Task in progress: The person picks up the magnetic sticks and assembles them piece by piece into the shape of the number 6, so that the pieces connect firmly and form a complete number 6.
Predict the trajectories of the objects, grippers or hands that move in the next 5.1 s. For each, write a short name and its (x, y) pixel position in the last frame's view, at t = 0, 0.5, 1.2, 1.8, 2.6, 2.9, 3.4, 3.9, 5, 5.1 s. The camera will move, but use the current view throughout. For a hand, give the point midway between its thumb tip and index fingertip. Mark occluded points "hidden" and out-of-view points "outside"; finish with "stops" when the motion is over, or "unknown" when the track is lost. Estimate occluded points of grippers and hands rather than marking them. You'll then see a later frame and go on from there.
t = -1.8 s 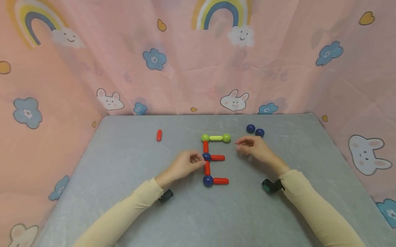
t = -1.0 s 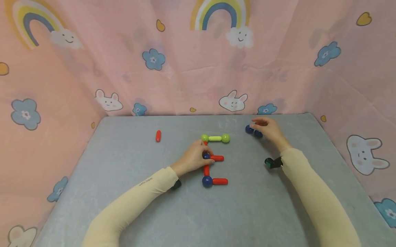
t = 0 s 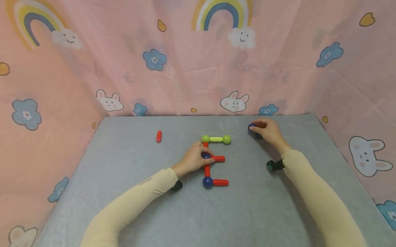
dark blue magnetic ball: (252, 128) (242, 139) (230, 158) stops
right hand: (256, 124) (246, 136) (234, 155) stops

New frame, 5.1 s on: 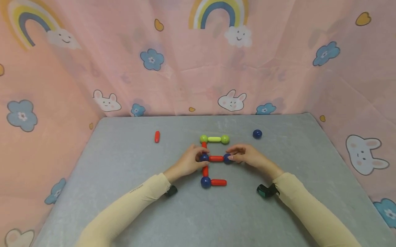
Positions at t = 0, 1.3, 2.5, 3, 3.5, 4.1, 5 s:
red magnetic stick: (157, 137) (157, 137) (157, 137) (157, 137) (157, 137) (157, 137) (164, 129)
left hand: (215, 158) (214, 182) (216, 157) (214, 156) (211, 177) (209, 181) (209, 182)
right hand: (233, 154) (232, 154) (232, 150) (208, 129) (189, 127) (167, 132) (172, 130)

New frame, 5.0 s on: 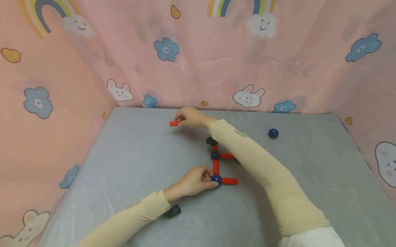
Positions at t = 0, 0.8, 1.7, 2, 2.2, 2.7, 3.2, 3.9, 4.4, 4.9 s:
red magnetic stick: (176, 123) (230, 136) (248, 166) (245, 168) (245, 169) (243, 171) stops
left hand: (221, 181) (221, 181) (232, 158) (243, 155) (244, 156) (244, 157) (244, 157) (244, 156) (231, 175) (230, 184)
right hand: (184, 124) (235, 139) (252, 167) (250, 168) stops

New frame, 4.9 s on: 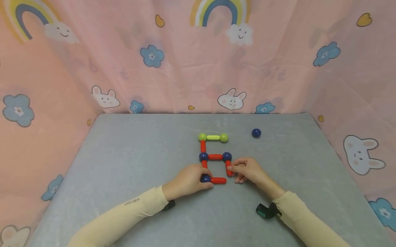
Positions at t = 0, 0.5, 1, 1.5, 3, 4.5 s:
dark blue magnetic ball: (256, 133) (256, 133) (256, 133) (256, 133) (245, 163) (232, 181)
right hand: (234, 167) (234, 167) (236, 165) (259, 132) (248, 160) (235, 179)

